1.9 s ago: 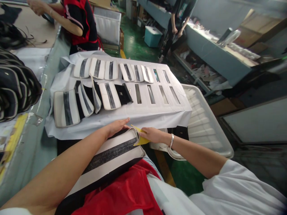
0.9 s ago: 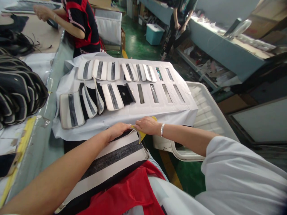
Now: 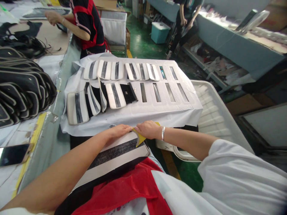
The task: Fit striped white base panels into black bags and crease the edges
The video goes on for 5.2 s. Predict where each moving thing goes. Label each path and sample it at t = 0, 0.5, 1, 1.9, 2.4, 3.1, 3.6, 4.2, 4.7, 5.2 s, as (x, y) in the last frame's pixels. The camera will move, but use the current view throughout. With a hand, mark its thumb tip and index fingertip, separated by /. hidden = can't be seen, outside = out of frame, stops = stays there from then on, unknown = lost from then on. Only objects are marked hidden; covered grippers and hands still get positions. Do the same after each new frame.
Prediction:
yellow plastic creasing tool: (141, 136) (143, 142) (145, 140) (149, 153) (147, 153) (146, 153) (146, 154) (145, 153) (146, 152) (145, 151)
black bag with striped white base panel: (108, 156) (106, 158) (103, 160) (103, 160) (100, 159) stops
left hand: (135, 129)/(136, 132) (138, 134)/(136, 131) (134, 149)/(127, 132) (142, 162)/(141, 154) (139, 157)/(138, 158) (137, 157)/(137, 158) (142, 156)/(141, 156) (143, 157)/(141, 159) (140, 154)/(140, 156) (140, 152)/(139, 156)
right hand: (135, 129)/(140, 129) (139, 136)/(143, 137) (140, 135)/(145, 139) (147, 146)/(149, 145) (145, 144)/(149, 146) (146, 145)/(149, 148) (149, 147)/(151, 151) (148, 147)/(151, 151) (148, 147)/(151, 150) (145, 144)/(149, 146)

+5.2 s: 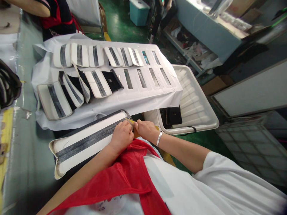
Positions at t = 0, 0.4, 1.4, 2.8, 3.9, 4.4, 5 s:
yellow plastic creasing tool: (136, 130) (134, 129) (133, 127) hidden hidden (147, 122) (124, 115)
left hand: (131, 131)/(131, 133) (129, 132)/(129, 135) (131, 132)/(128, 114) (131, 136)/(128, 121) (129, 135)/(129, 123) stops
right hand: (134, 123)/(139, 126) (133, 123)/(137, 125) (129, 119)/(134, 120) unknown

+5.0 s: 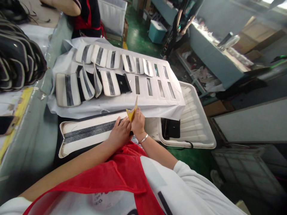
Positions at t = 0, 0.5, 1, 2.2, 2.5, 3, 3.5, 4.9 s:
yellow plastic creasing tool: (132, 114) (149, 120) hidden (149, 123) (154, 131) (145, 135) (151, 141) (156, 135)
black bag with striped white base panel: (97, 131) (97, 133) (97, 132) (95, 133) (95, 132) (97, 132) (99, 132) (107, 130)
left hand: (131, 134)/(132, 123) (131, 136)/(132, 124) (132, 136)/(133, 124) (134, 135)/(132, 124) (137, 134)/(134, 126) (137, 133)/(135, 123) (134, 134)/(135, 122) (135, 132)/(136, 134)
right hand: (138, 109)/(133, 115) (156, 111)/(147, 115) unknown

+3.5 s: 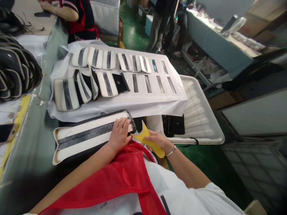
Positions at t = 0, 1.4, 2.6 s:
yellow plastic creasing tool: (148, 140) (154, 134) (152, 125)
black bag with striped white base panel: (93, 134) (101, 132) (101, 131)
left hand: (130, 134)/(131, 121) (132, 132)/(133, 133) (136, 132)/(134, 124)
right hand: (146, 138)/(141, 134) (149, 133)/(147, 133) (147, 127)/(145, 128)

